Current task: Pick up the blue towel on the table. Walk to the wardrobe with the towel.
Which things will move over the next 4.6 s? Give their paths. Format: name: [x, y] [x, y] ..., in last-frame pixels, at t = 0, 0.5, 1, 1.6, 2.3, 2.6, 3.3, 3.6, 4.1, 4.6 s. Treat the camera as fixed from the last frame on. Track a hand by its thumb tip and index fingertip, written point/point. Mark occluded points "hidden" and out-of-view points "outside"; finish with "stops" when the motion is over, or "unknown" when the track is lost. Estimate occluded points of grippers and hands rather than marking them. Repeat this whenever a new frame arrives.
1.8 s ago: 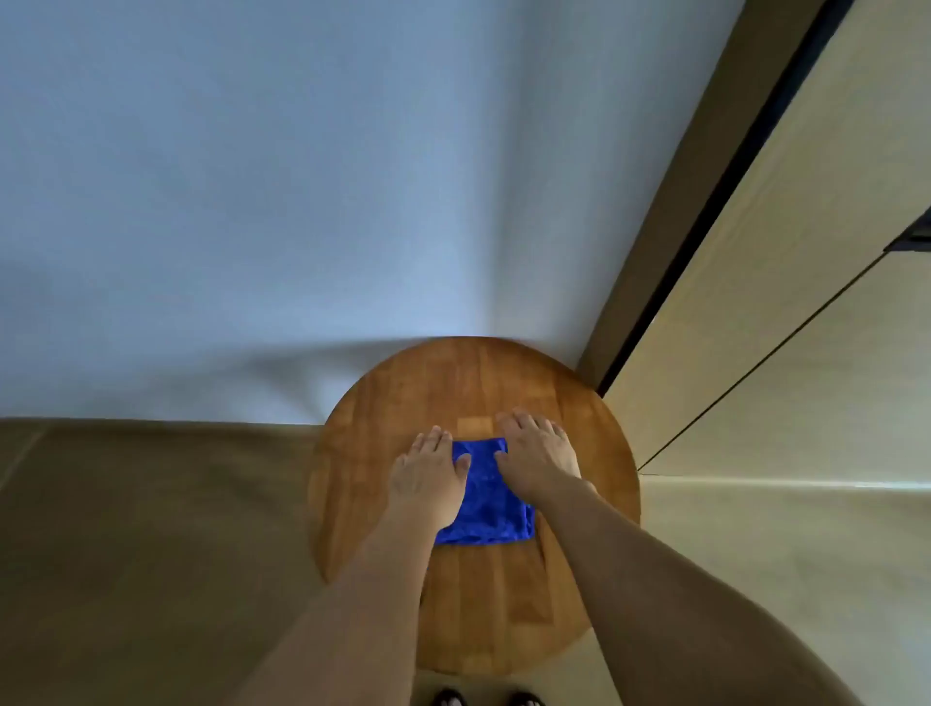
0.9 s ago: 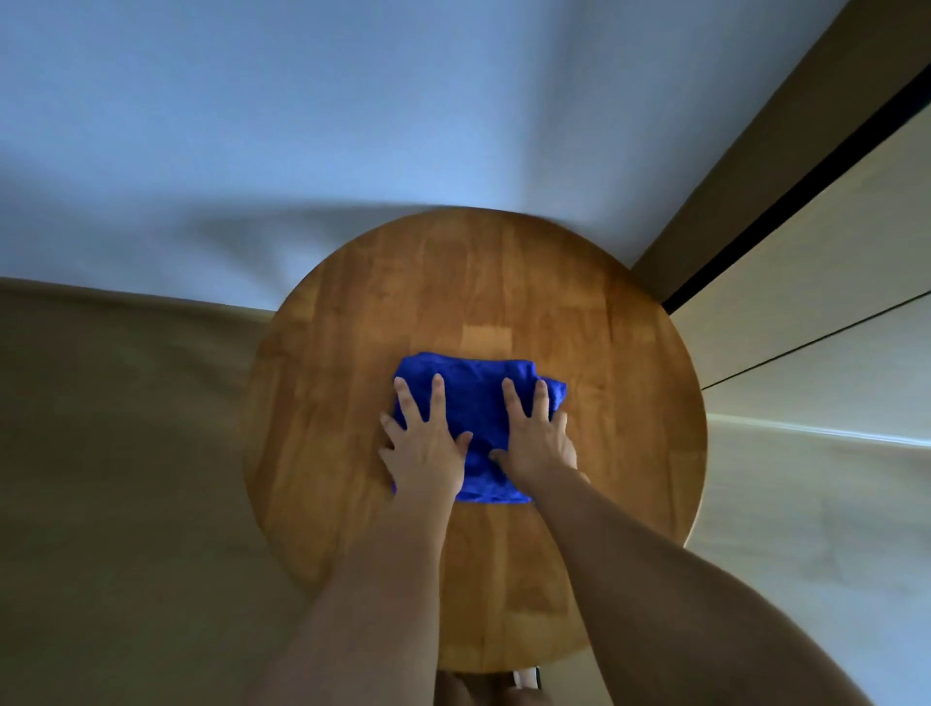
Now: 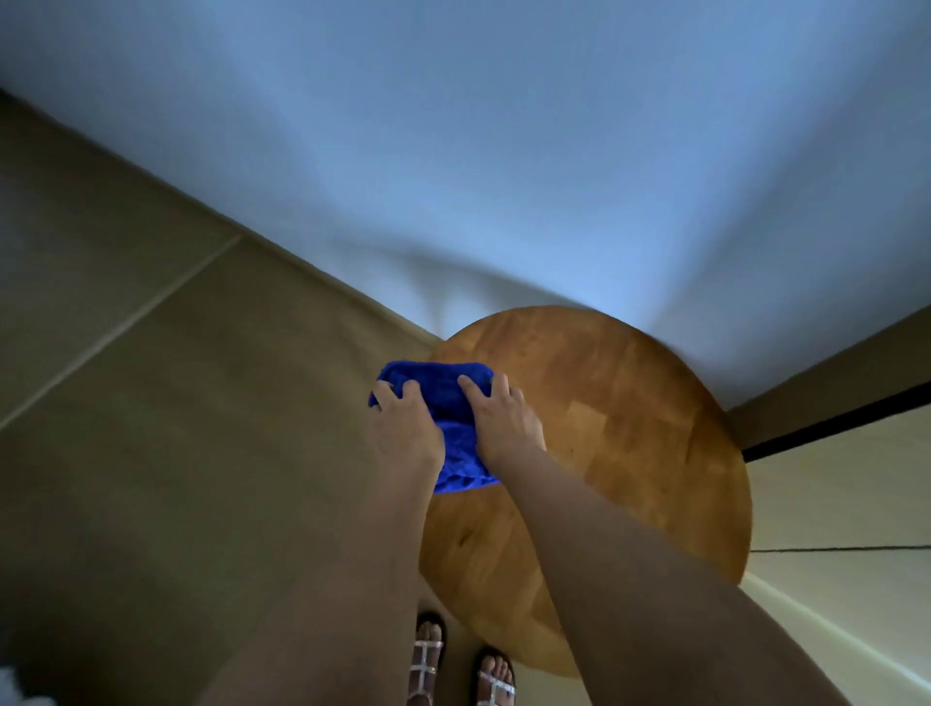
blue towel: [454, 424] [215, 452] outside outside outside outside outside outside outside outside
left hand: [416, 415]/[411, 382] [158, 462]/[148, 435] outside outside outside outside outside outside outside outside
right hand: [485, 428]/[466, 365] [250, 434]/[207, 389] outside outside outside outside outside outside outside outside

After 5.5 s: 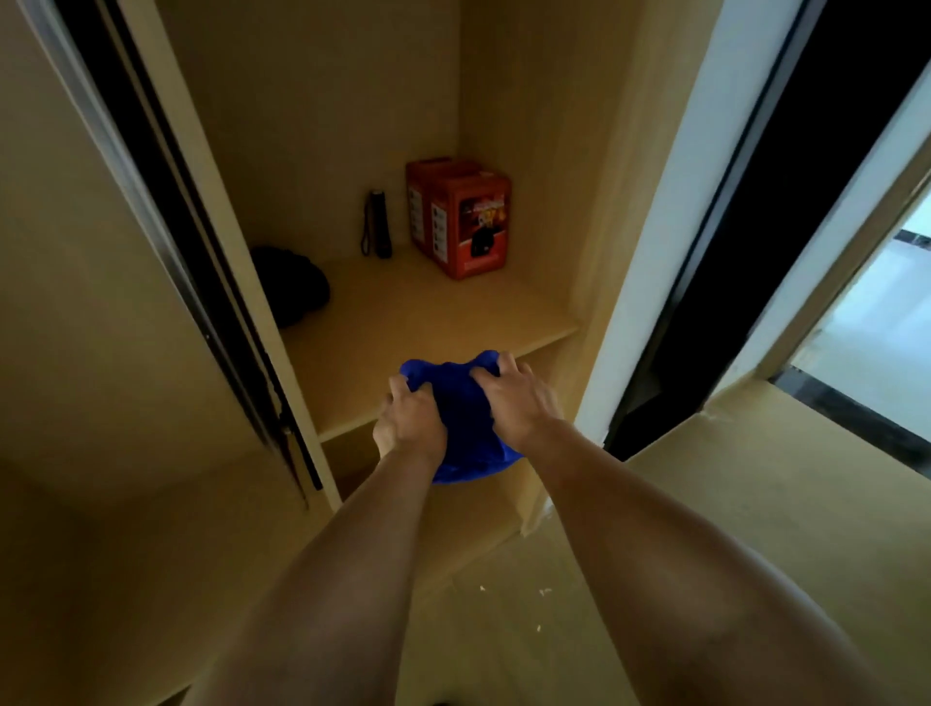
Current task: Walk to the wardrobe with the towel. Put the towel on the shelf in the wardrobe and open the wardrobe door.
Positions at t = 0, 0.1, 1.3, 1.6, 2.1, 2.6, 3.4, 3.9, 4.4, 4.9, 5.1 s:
blue towel: [464, 416] [453, 394] [410, 317] [416, 314] [429, 342] stops
framed full-length mirror door: [153, 240] [153, 240] [153, 240] [153, 240] [153, 240] [125, 172] [114, 194] [108, 216] [124, 271] [123, 353] [93, 382]
left hand: [431, 413]/[424, 383] [423, 396]/[415, 365] [392, 348]/[373, 335] [381, 356]/[372, 346] [321, 386]/[319, 364] [233, 369]/[196, 331] [216, 374]/[217, 354] [239, 430]/[248, 423] [264, 507]/[285, 514] [297, 580]/[315, 581] [296, 620]/[323, 612]
right hand: [497, 406]/[473, 362] [487, 385]/[462, 340] [441, 356]/[423, 327] [434, 353]/[412, 328] [363, 366]/[352, 364] [261, 342]/[232, 313] [214, 354]/[236, 316] [237, 372]/[242, 385] [260, 429]/[269, 438] [255, 527]/[287, 510] [276, 547]/[297, 524]

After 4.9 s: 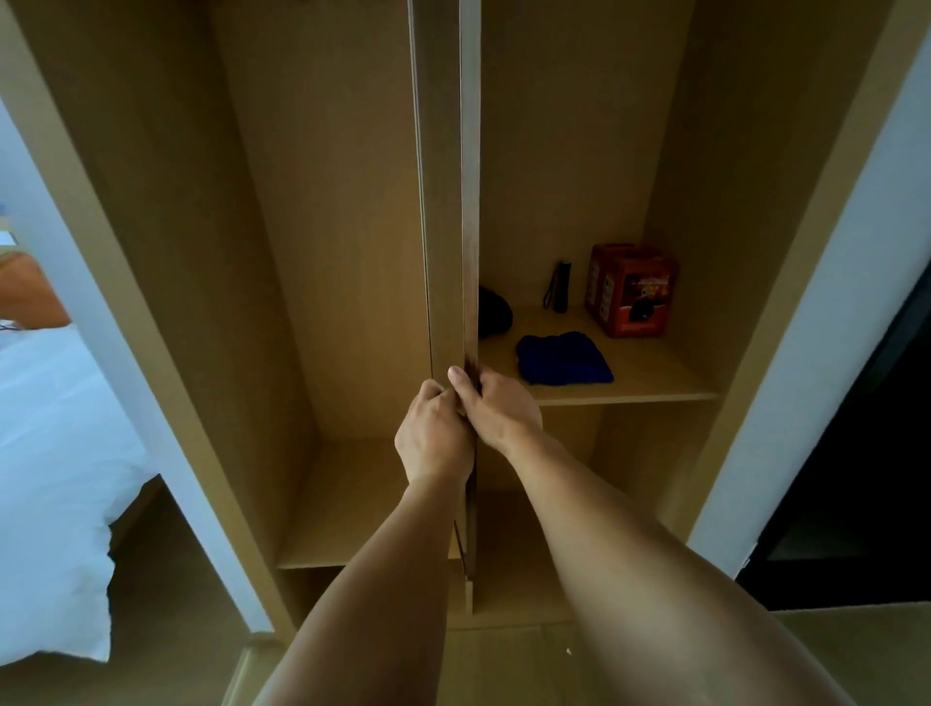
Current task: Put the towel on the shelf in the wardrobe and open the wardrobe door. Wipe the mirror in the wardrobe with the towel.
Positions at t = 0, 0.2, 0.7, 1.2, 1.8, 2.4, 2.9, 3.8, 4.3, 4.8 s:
framed full-length mirror door: [448, 262] [445, 263] [446, 254] [464, 243] [465, 221] [455, 221] [451, 219] [450, 216] [447, 235] [447, 235]
left hand: [456, 403]/[463, 412] [453, 412]/[463, 421] [446, 414]/[457, 426] [443, 389]/[445, 370] [401, 341]/[369, 351] [352, 311]/[313, 322] [360, 293]/[326, 305] [382, 362]/[368, 370] [578, 359]/[575, 367] [571, 356]/[548, 341]
right hand: [451, 364]/[459, 381] [457, 372]/[462, 387] [475, 380]/[482, 399] [560, 361]/[554, 375] [585, 334]/[595, 347] [582, 318]/[579, 328] [553, 308]/[568, 312] [542, 325]/[570, 302] [597, 357]/[598, 350] [594, 367]/[594, 360]

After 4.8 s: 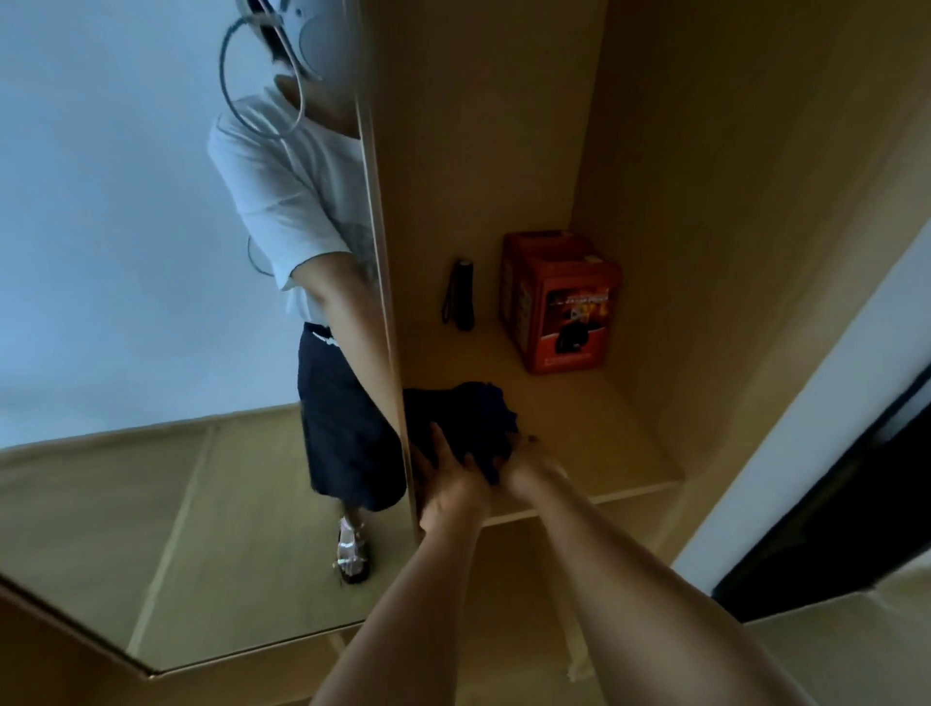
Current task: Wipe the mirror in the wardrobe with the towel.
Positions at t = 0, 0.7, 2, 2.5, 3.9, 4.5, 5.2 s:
blue towel: [465, 426] [484, 451] [444, 676] outside outside hidden hidden
framed full-length mirror door: [196, 313] [196, 313] [196, 313] [196, 313] [168, 251] [216, 146] [230, 61]
left hand: [463, 450]/[426, 421] [468, 455]/[453, 468] [371, 632]/[356, 582] [262, 670]/[297, 654] unknown
right hand: [502, 457]/[504, 435] [521, 443]/[521, 463] [477, 669]/[482, 600] outside/[265, 615] unknown

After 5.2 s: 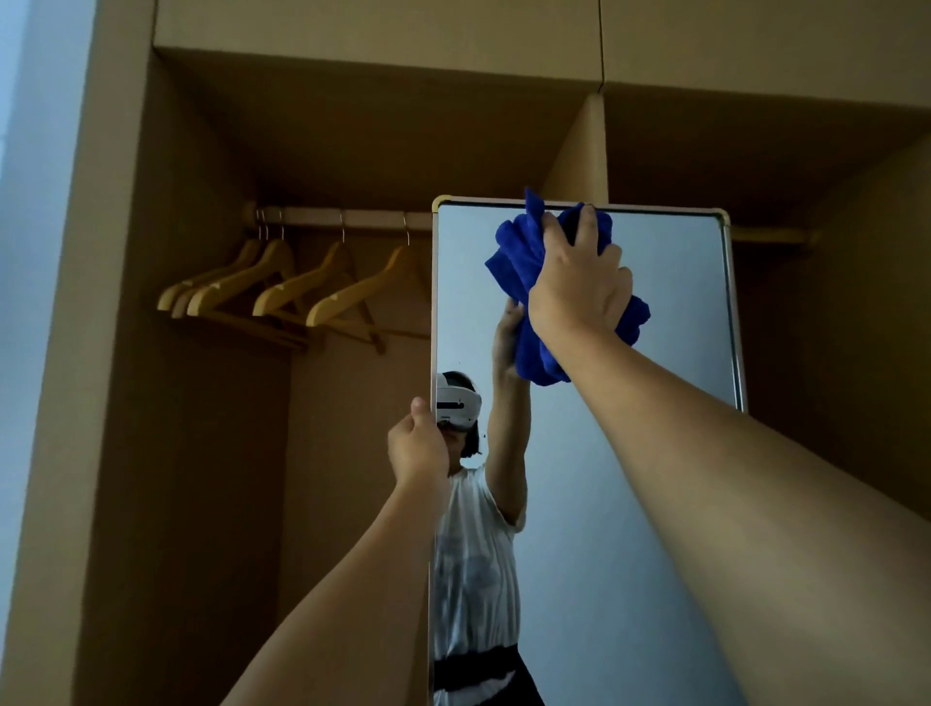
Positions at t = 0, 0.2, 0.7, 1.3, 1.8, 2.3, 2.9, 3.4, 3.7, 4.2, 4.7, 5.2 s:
blue towel: [560, 291] [543, 286] [485, 281] [509, 277] [498, 270] [567, 280] [613, 279] [702, 292] [712, 301] [683, 335] [577, 310] [494, 296]
right hand: [550, 264]/[559, 202] [528, 255]/[535, 204] [439, 288]/[443, 224] [464, 263]/[459, 215] [459, 257]/[455, 195] [531, 255]/[539, 229] [575, 257]/[579, 231] [664, 266]/[685, 239] [680, 269]/[707, 252] [641, 304]/[676, 273] [539, 293]/[545, 249] [466, 295]/[452, 252]

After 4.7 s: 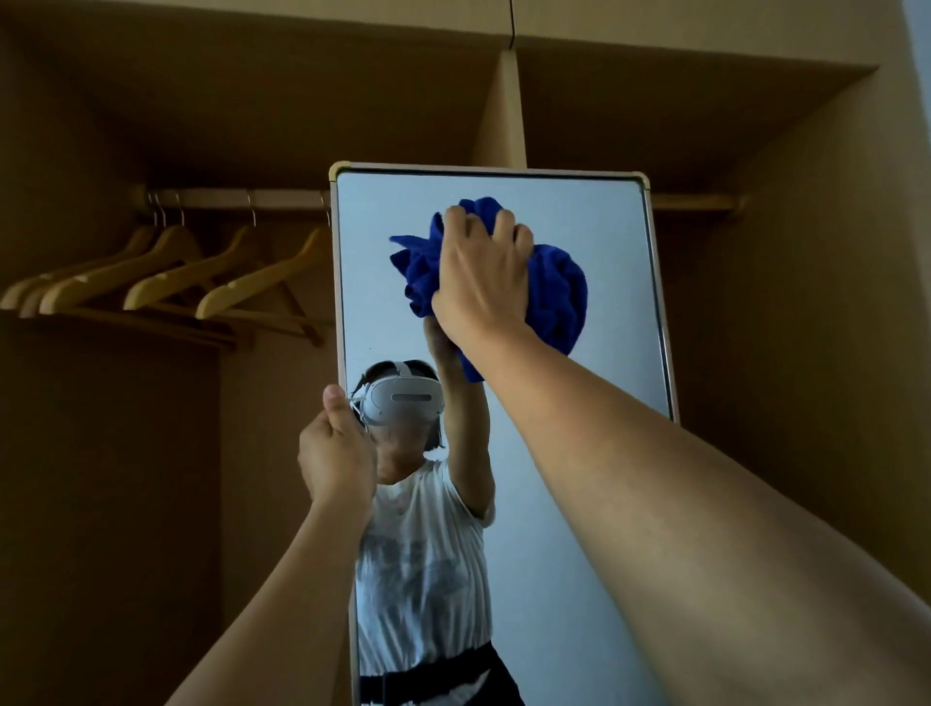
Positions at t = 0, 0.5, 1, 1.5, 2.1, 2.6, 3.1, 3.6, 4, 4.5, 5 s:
blue towel: [495, 284] [403, 273] [404, 340] [430, 335] [445, 362] [507, 309] [535, 354] [623, 326] [622, 388] [577, 374] [484, 447]
framed full-length mirror door: [515, 473] [519, 471] [520, 478] [517, 483] [516, 486] [517, 476] [515, 480] [510, 481] [510, 489] stops
left hand: [323, 383]/[357, 431] [326, 385]/[355, 434] [323, 392]/[359, 428] [325, 388]/[360, 427] [322, 389]/[361, 410] [324, 387]/[355, 434] [322, 404]/[358, 451] [321, 404]/[357, 453] [321, 404]/[354, 448] [325, 432]/[363, 479] [328, 445]/[362, 487]
right hand: [454, 267]/[454, 218] [372, 273]/[350, 225] [363, 355]/[354, 318] [409, 344]/[393, 316] [425, 394]/[415, 336] [487, 320]/[490, 261] [518, 369]/[524, 310] [604, 312]/[636, 268] [606, 383]/[638, 338] [552, 380]/[571, 325] [459, 481]/[460, 417]

